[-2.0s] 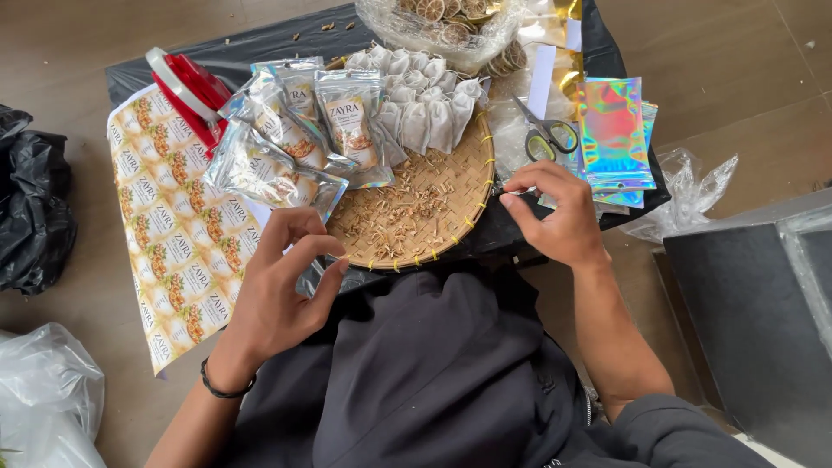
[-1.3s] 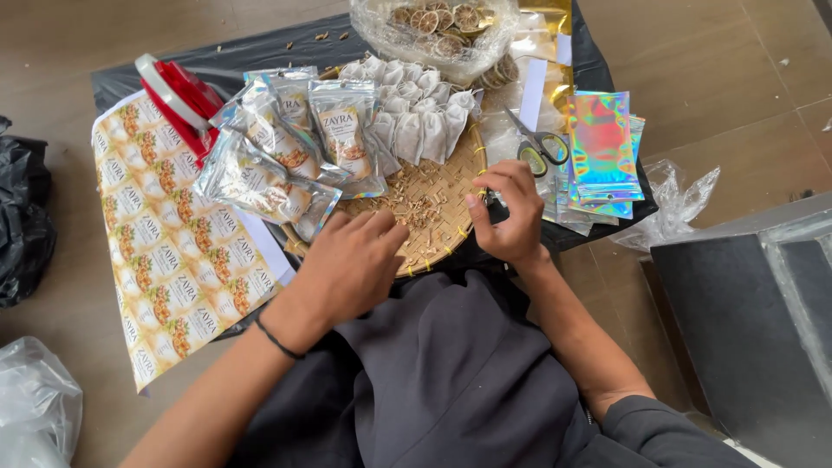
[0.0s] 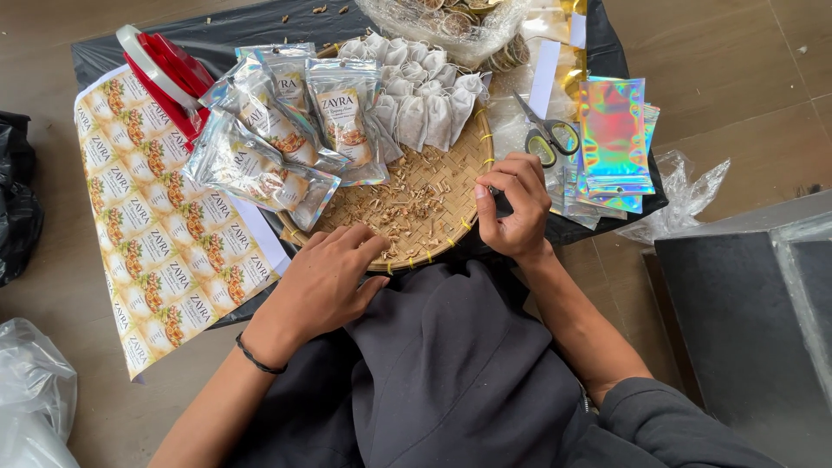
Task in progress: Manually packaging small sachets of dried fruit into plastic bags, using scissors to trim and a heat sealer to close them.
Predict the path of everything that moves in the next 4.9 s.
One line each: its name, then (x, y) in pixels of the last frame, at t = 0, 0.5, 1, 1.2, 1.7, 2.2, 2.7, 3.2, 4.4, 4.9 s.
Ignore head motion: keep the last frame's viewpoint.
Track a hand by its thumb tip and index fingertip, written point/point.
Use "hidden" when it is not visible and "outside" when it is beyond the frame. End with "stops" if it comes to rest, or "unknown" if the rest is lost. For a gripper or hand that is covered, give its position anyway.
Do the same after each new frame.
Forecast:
black and green scissors: (545, 131) (545, 131) (545, 131) (545, 131) (538, 131) (598, 136) (588, 139) stops
small clear dotted plastic bag: hidden hidden hidden hidden hidden (526, 148) (526, 148) (535, 126) (385, 224) (366, 227)
left hand: (382, 282)/(378, 261) (377, 291)/(372, 270) (376, 290)/(373, 269) (375, 292)/(372, 271) (376, 291)/(372, 273) (377, 292)/(371, 274) (380, 289)/(375, 268) (384, 276)/(382, 255) (355, 214)/(365, 217) (348, 214)/(354, 221)
right hand: (481, 182)/(479, 184) (517, 165)/(515, 164) (528, 153)/(543, 123) (519, 161)/(540, 120) (528, 161)/(543, 125) (582, 157)/(607, 133) (545, 150)/(561, 156) (563, 137)/(576, 143) (405, 185)/(400, 179) (571, 41)/(558, 62)

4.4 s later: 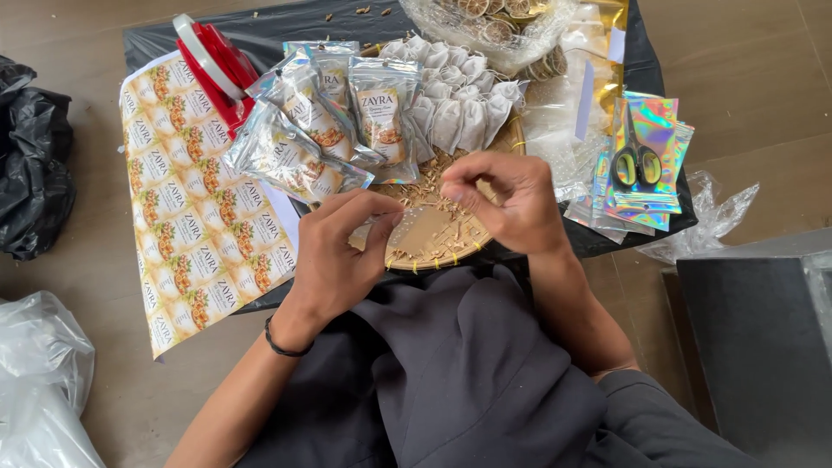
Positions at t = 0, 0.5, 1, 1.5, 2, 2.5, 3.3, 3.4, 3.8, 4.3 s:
small clear dotted plastic bag: (422, 224) (404, 226) (408, 222) (391, 203) (398, 193) (403, 226) (403, 224) (403, 225) (404, 215) (413, 206)
left hand: (396, 211)/(406, 215) (390, 211)/(395, 218) (392, 208)/(395, 215) (383, 189)/(375, 192) (383, 185)/(375, 189) (388, 190)/(392, 194) (384, 191)/(385, 195) (384, 188)/(386, 194) (390, 195)/(377, 167) (421, 224)/(424, 213)
right hand: (447, 186)/(443, 181) (617, 56)/(601, 76) (611, 27)/(599, 18) (535, 118)/(521, 122) (436, 200)/(430, 199) (435, 207)/(424, 195) (439, 199)/(433, 200) (440, 200)/(434, 203) (437, 207)/(433, 212) (428, 214)/(422, 222)

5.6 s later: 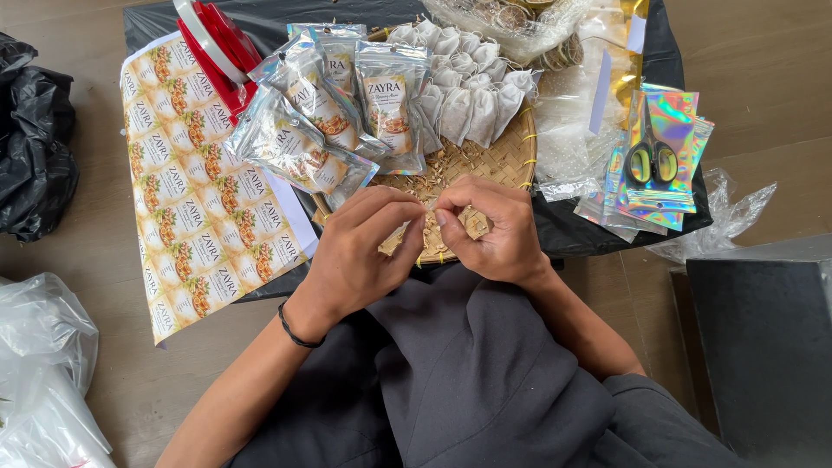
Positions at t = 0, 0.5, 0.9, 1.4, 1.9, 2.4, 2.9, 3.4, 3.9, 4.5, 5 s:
small clear dotted plastic bag: (429, 212) (428, 208) (424, 207) (421, 204) (420, 204) (406, 192) stops
left hand: (422, 212)/(425, 220) (407, 204)/(417, 213) (394, 197)/(405, 211) (388, 195)/(397, 203) (386, 192)/(398, 199) (370, 189)/(384, 190) (371, 187)/(385, 188) (373, 188)/(383, 189) (371, 188)/(382, 189) stops
right hand: (437, 208)/(436, 215) (452, 196)/(452, 205) (468, 186)/(468, 197) (482, 175)/(481, 181) (497, 167)/(494, 173) (514, 169)/(515, 177) (511, 164)/(523, 169) (533, 145)/(548, 134) (570, 136)/(555, 145) (565, 138)/(559, 153) (556, 149)/(546, 155)

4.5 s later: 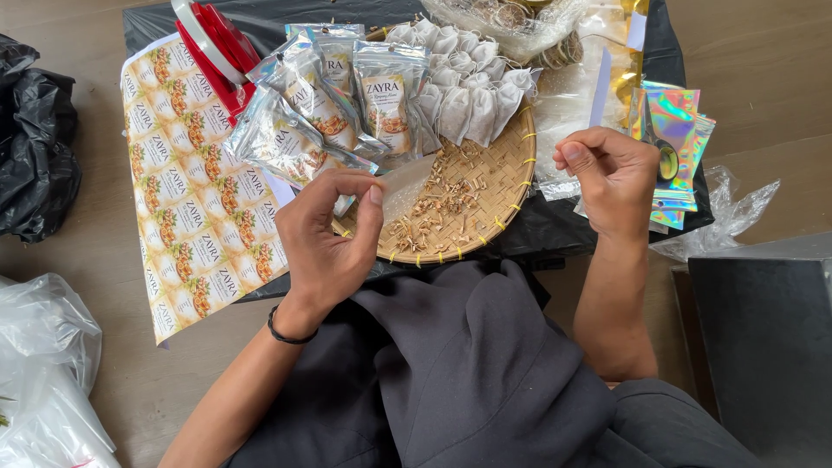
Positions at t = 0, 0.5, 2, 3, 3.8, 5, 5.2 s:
small clear dotted plastic bag: (403, 189) (402, 189) (395, 183) (428, 168) (429, 216) (416, 188) (412, 188)
left hand: (368, 188)/(381, 185) (366, 185)/(379, 186) (365, 182)/(375, 182) (421, 213)/(433, 217) (424, 219)/(430, 220) (408, 195)/(436, 185) (406, 192)/(434, 186)
right hand: (565, 137)/(559, 152) (556, 148)/(546, 154) (544, 189)/(538, 186) (436, 195)/(429, 204) (448, 214)/(441, 218) (423, 209)/(416, 192) (427, 210)/(417, 195)

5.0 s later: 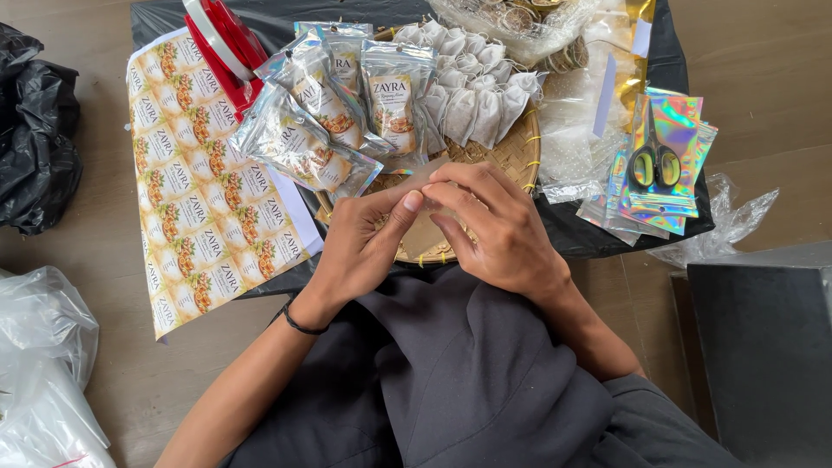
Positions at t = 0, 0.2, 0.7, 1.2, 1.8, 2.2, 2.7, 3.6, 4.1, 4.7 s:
small clear dotted plastic bag: (422, 186) (419, 186) (423, 198) (422, 220) (430, 215) (422, 229) (432, 233) (404, 218) (409, 210) (418, 201)
white filled sachet: (486, 117) (486, 117) (486, 117) (486, 117) (486, 117) (486, 117) (486, 117) (486, 117) (486, 117) (484, 134)
left hand: (415, 193)/(442, 184) (412, 189)/(441, 185) (416, 182)/(444, 188) (419, 186)/(447, 181) (433, 212)/(453, 195) (430, 250)/(461, 207) (432, 257)/(461, 209) (435, 232)/(436, 207) (437, 232)/(435, 206) (450, 221)/(449, 196)
right hand: (429, 207)/(423, 190) (433, 208)/(423, 192) (445, 203)/(427, 205) (432, 215)/(416, 223) (436, 222)/(424, 229) (433, 247)/(425, 253) (429, 255)/(444, 266) (425, 228)/(402, 220) (487, 123)/(482, 94) (493, 138)/(491, 116)

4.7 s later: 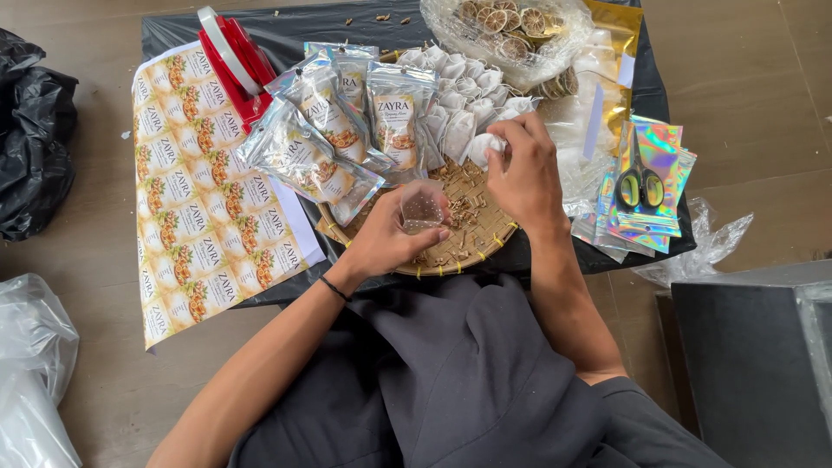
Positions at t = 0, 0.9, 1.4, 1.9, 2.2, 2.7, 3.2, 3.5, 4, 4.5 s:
small clear dotted plastic bag: (421, 211) (418, 207) (416, 210) (416, 210) (413, 208) (410, 203) stops
white filled sachet: (485, 149) (472, 182) (426, 196) (416, 212) (411, 215) (403, 209) (405, 205) (406, 207) (403, 208) (399, 210)
left hand: (451, 231)/(451, 206) (448, 231)/(447, 204) (442, 231)/(449, 197) (443, 229)/(451, 199) (442, 226)/(449, 206) (440, 222)/(435, 203) (442, 222)/(438, 199) (442, 219)/(432, 208) stops
right hand: (491, 155)/(490, 134) (498, 180)/(510, 164) (449, 186)/(452, 180) (438, 198)/(424, 203) (424, 203)/(409, 197) (415, 221)/(411, 207) (451, 187)/(439, 166) (551, 49)/(538, 42) (502, 19)/(486, 4) (512, 8)/(506, 14)

